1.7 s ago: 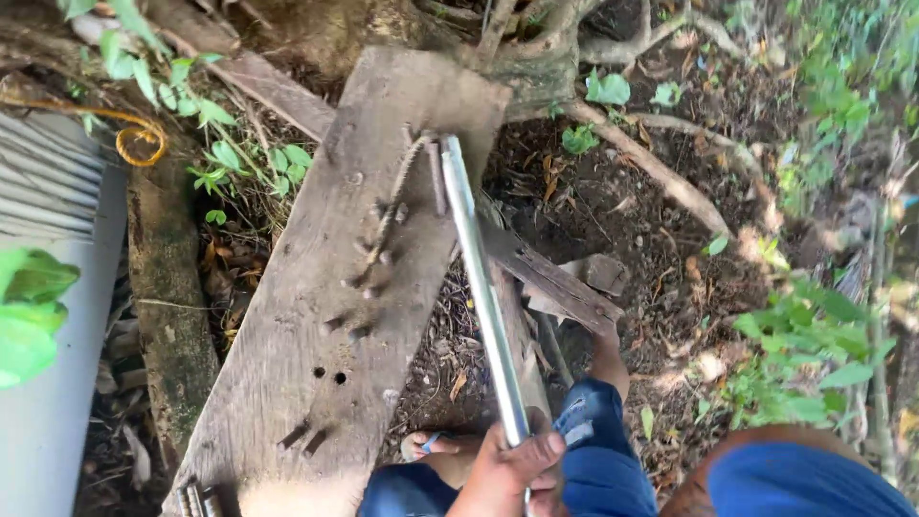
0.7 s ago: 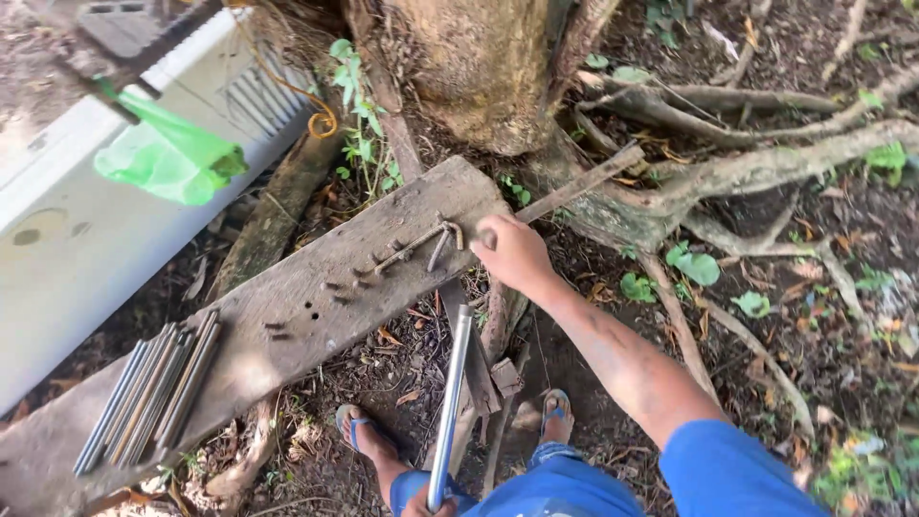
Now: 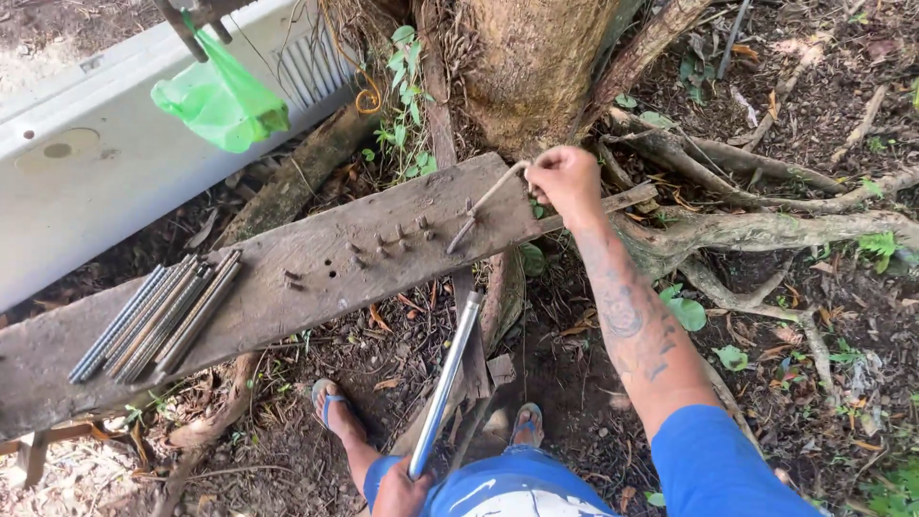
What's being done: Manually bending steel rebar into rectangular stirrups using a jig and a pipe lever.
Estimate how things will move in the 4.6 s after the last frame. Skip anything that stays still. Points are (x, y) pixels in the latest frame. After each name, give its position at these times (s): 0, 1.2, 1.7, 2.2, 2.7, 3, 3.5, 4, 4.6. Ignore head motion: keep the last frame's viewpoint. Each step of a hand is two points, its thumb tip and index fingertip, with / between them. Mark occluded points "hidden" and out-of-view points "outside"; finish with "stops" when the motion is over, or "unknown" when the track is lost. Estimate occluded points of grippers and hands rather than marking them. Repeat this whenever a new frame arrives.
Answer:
silver metal pipe lever: (445, 388) (451, 384) (445, 315) (600, 262) (626, 260) (633, 230) (636, 172) (593, 155) (604, 175)
bent rebar piece: (503, 181) (459, 216) (448, 210) (444, 190) (443, 193) (447, 193) (441, 193) (433, 195) (445, 189)
left hand: (430, 475)/(422, 472) (442, 470)/(434, 470) (444, 414)/(432, 419) (428, 225)/(417, 220) (426, 222)/(417, 223) (425, 225)/(416, 221) (424, 225)/(414, 222) (424, 230)/(416, 225) (406, 208)/(406, 208)
right hand: (532, 174)/(535, 168) (503, 203)/(498, 200) (472, 325)/(467, 319) (603, 281)/(600, 298) (618, 270)/(634, 273) (622, 244)/(648, 239) (627, 192)/(644, 171) (606, 163)/(600, 151) (637, 184)/(646, 175)

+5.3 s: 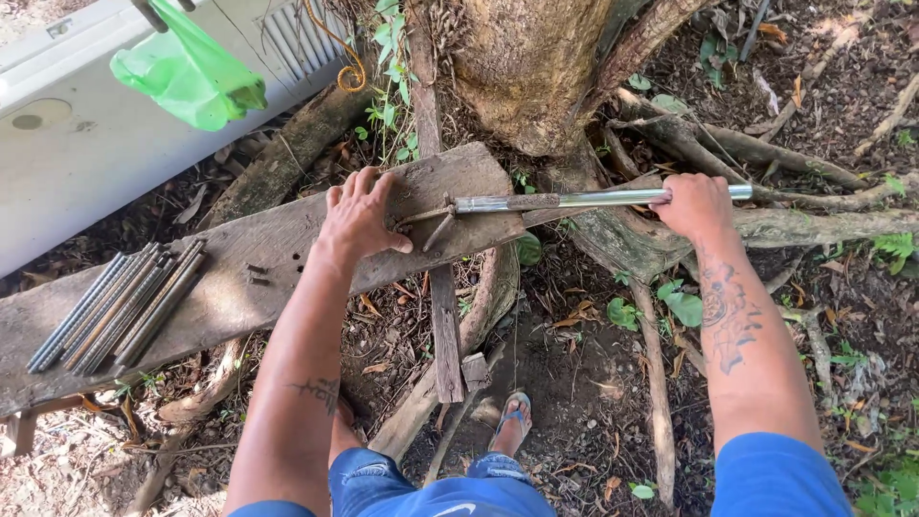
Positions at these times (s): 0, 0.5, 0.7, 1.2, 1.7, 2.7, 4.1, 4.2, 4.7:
silver metal pipe lever: (600, 198) (610, 199) (606, 197) (603, 200) (611, 204) (615, 189) (611, 190) (608, 193) (617, 223)
bent rebar piece: (424, 215) (430, 216) (433, 212) (438, 209) (448, 205) (456, 200) (449, 183) (449, 180) (462, 147)
left hand: (406, 259)/(394, 174) (410, 257)/(397, 166) (410, 255)/(400, 163) (413, 254)/(403, 161) (422, 248)/(419, 158) (431, 248)/(426, 156) (422, 223)/(427, 134) (422, 218)/(426, 132) (446, 186)/(436, 105)
right hand: (650, 206)/(666, 204) (673, 199)/(692, 204) (669, 202)/(697, 204) (674, 205)/(696, 210) (709, 202)/(716, 207) (711, 189)/(723, 191) (716, 211)/(724, 208) (718, 218)/(723, 214) (703, 296)/(716, 310)

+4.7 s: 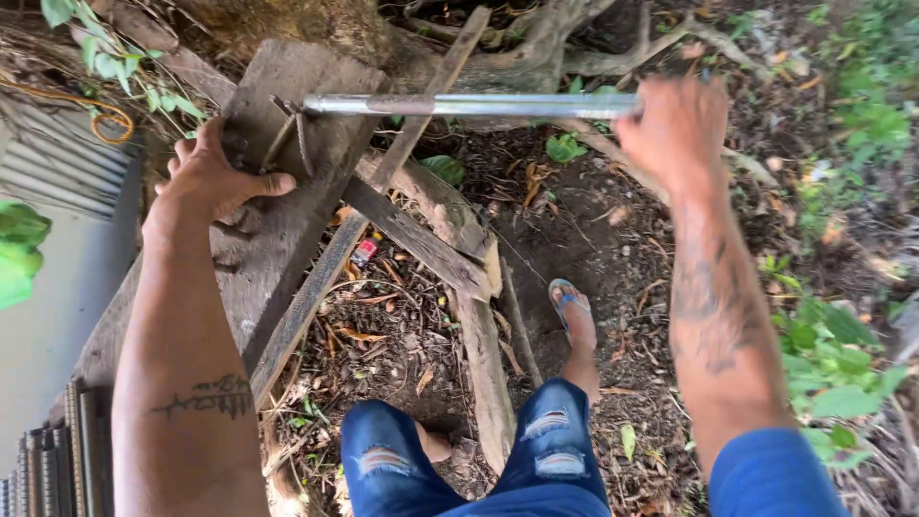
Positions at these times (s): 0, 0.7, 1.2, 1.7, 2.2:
silver metal pipe lever: (495, 105) (463, 208) (466, 231) (462, 250) (466, 250)
bent rebar piece: (279, 141) (249, 201) (249, 229) (259, 235) (264, 238)
left hand: (296, 196)/(215, 116) (264, 264)/(179, 172) (263, 289)/(176, 198) (272, 295)/(190, 206) (281, 298)/(195, 210)
right hand: (625, 116)/(645, 121) (578, 254)/(606, 254) (575, 274)/(598, 279) (571, 309)/(594, 312) (577, 306)/(606, 305)

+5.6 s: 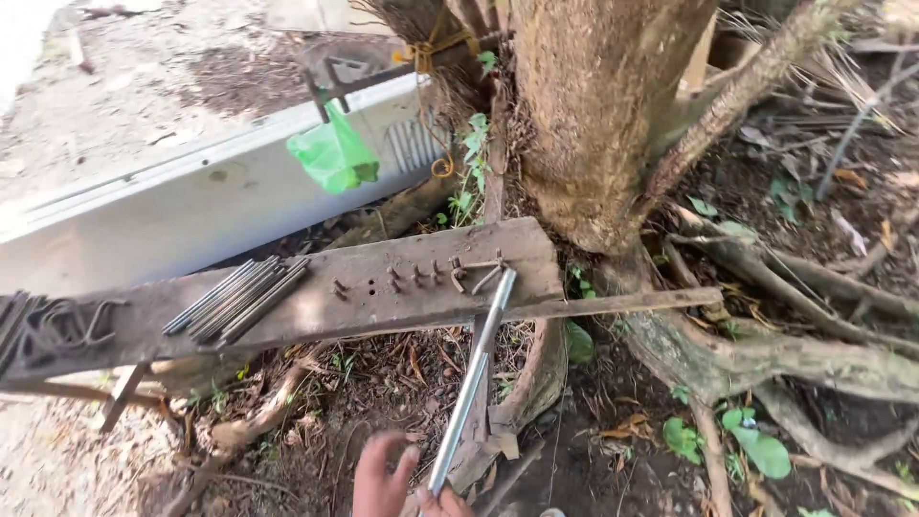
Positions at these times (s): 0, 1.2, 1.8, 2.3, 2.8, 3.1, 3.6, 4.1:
silver metal pipe lever: (471, 385) (413, 386) (426, 395) (428, 405) (393, 393) (370, 385) (336, 374) (307, 371)
left hand: (412, 450)/(403, 436) (352, 489)/(353, 480) outside/(297, 511) outside unknown
right hand: (421, 516)/(425, 500) (405, 381)/(409, 385) (418, 402)/(426, 400) (418, 417)/(435, 405) unknown

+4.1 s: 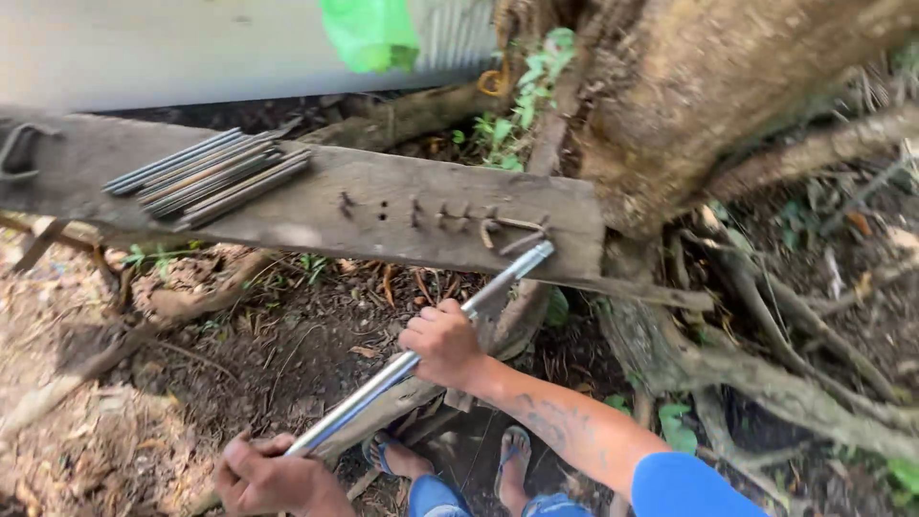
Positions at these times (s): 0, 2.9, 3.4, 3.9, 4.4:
silver metal pipe lever: (414, 356) (429, 307) (417, 322) (425, 345) (403, 387)
bent rebar piece: (514, 224) (514, 224) (514, 224) (514, 224) (494, 222)
right hand: (398, 349)/(417, 351) (376, 310)/(395, 315) (383, 321)/(402, 331) (415, 366)/(420, 350) (527, 217)/(529, 207)

